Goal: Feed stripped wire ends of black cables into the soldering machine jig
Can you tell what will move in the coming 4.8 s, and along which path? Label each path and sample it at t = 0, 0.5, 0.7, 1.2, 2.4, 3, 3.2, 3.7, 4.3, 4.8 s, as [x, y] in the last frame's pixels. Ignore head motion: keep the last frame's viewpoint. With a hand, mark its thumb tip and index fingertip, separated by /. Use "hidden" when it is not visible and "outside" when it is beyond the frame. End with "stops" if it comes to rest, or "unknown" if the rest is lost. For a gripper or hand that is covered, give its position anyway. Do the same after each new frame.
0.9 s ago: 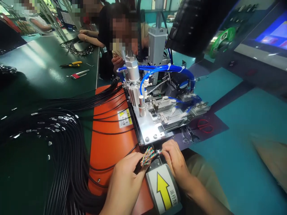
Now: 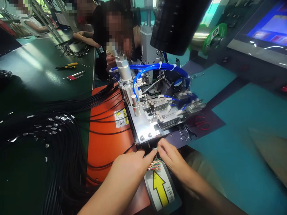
bundle of black cables with colored wire ends: [154, 166] [150, 170] [146, 166] [146, 164] [152, 177] [148, 169] [155, 176] [140, 166] [145, 170] [146, 170]
black cable with stripped wire ends: [155, 150] [154, 151] [154, 150] [154, 150] [111, 170] stops
left hand: [133, 160]/[153, 151] [135, 164]/[150, 154] [132, 166]/[144, 162] [134, 164]/[141, 168] [138, 180]/[156, 175] [143, 174]/[158, 171] [143, 180]/[160, 164] [149, 164]/[150, 173] [151, 166]/[147, 181] [148, 171]/[148, 183]
right hand: [159, 146]/[160, 153] [159, 148]/[161, 153] [158, 148]/[160, 152] [158, 150]/[160, 153] [156, 167]/[153, 172] [158, 162]/[156, 170] [158, 163]/[156, 171] [156, 171]/[153, 182] [157, 163]/[157, 178] [156, 163]/[157, 177]

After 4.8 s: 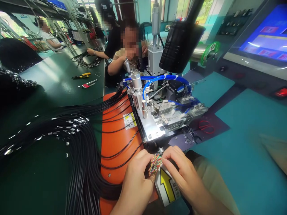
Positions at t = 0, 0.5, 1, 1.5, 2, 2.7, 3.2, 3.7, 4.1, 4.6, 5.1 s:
bundle of black cables with colored wire ends: [155, 164] [152, 156] [152, 154] [160, 163] [160, 160] [149, 155] [150, 154] [150, 154] [150, 154] [152, 155] [152, 155]
black cable with stripped wire ends: hidden [161, 149] [161, 148] [162, 148] [162, 148] [161, 148] [161, 148] [162, 148] [162, 148] [162, 148] [147, 153]
left hand: [157, 165]/[157, 174] [150, 160]/[151, 163] [147, 159]/[152, 163] [144, 157]/[161, 150] [147, 157]/[162, 150] [146, 158]/[149, 164] [146, 155]/[150, 162] [146, 154]/[150, 162] [145, 156]/[149, 163] [146, 156]/[152, 162] [144, 155]/[150, 152]
right hand: [164, 158]/[164, 170] [170, 146]/[167, 152] [167, 147]/[166, 153] [166, 146]/[166, 152] [166, 149]/[166, 154] [164, 148]/[167, 154] [165, 147]/[170, 153] [164, 145]/[169, 153] [165, 145]/[169, 154] [165, 147]/[169, 152] [173, 144]/[174, 152]

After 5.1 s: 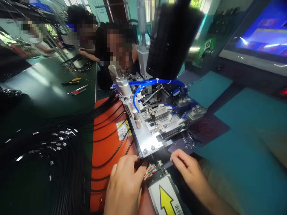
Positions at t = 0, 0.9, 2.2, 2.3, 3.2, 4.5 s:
bundle of black cables with colored wire ends: [150, 171] [154, 179] [147, 177] [148, 176] [147, 175] [148, 180]
black cable with stripped wire ends: [143, 171] [101, 194] stops
left hand: [140, 172]/[147, 167] [142, 188]/[155, 191] [151, 181]/[143, 190] [151, 182]/[143, 190] [152, 181]/[151, 193] [148, 185]/[149, 198]
right hand: [173, 155]/[174, 165] [161, 174]/[162, 182] [157, 178]/[154, 185] [157, 179]/[155, 186] [158, 178]/[156, 189] [156, 175]/[157, 188]

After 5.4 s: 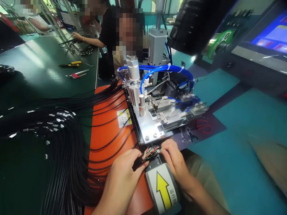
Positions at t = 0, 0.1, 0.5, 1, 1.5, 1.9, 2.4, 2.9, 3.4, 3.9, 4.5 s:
bundle of black cables with colored wire ends: [149, 154] [150, 154] [158, 163] [158, 161] [151, 162] [151, 161] [151, 162] [156, 167] [159, 174] [147, 163] [148, 166]
left hand: [146, 162]/[141, 169] [146, 162]/[144, 168] [137, 162]/[158, 151] [143, 158]/[160, 152] [135, 167]/[148, 164] [135, 163]/[145, 167] [136, 164]/[146, 167] [141, 165]/[150, 157] [146, 177]/[159, 168] [155, 168]/[148, 182] [149, 170]/[146, 181]
right hand: [165, 150]/[162, 155] [165, 150]/[162, 155] [164, 148]/[163, 154] [163, 148]/[164, 156] [161, 147]/[164, 154] [161, 149]/[163, 153] [166, 144]/[165, 150] [162, 162]/[157, 165] [161, 164]/[160, 172] [157, 165]/[154, 171] [156, 165]/[154, 171]

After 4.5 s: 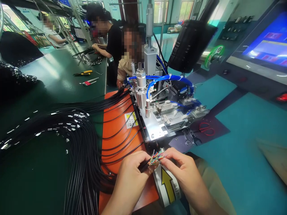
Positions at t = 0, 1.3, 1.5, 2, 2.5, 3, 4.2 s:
bundle of black cables with colored wire ends: [154, 159] [149, 158] [150, 156] [153, 159] [155, 159] [156, 153] [162, 159]
left hand: [155, 163]/[152, 172] [156, 158]/[155, 166] [157, 157]/[155, 166] [155, 162]/[156, 172] [153, 165]/[158, 169] [151, 158]/[156, 162] [152, 155]/[163, 152]
right hand: [161, 158]/[159, 164] [158, 150]/[157, 153] [160, 153]/[159, 159] [163, 155]/[159, 160] [163, 156]/[161, 166] [170, 148]/[167, 153] [167, 148]/[167, 153]

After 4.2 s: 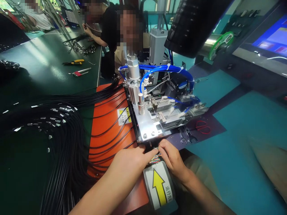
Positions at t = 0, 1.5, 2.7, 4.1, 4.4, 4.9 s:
bundle of black cables with colored wire ends: [154, 160] [148, 162] [149, 170] [141, 158] [140, 159] [142, 161]
left hand: [143, 156]/[156, 152] [136, 159]/[145, 153] [140, 173]/[155, 176] [145, 162]/[147, 169] [145, 162]/[145, 168] [147, 161]/[147, 171]
right hand: [160, 148]/[160, 153] [167, 145]/[167, 152] [155, 165]/[152, 172] [161, 146]/[157, 155] [150, 157]/[148, 165] [149, 164]/[146, 176]

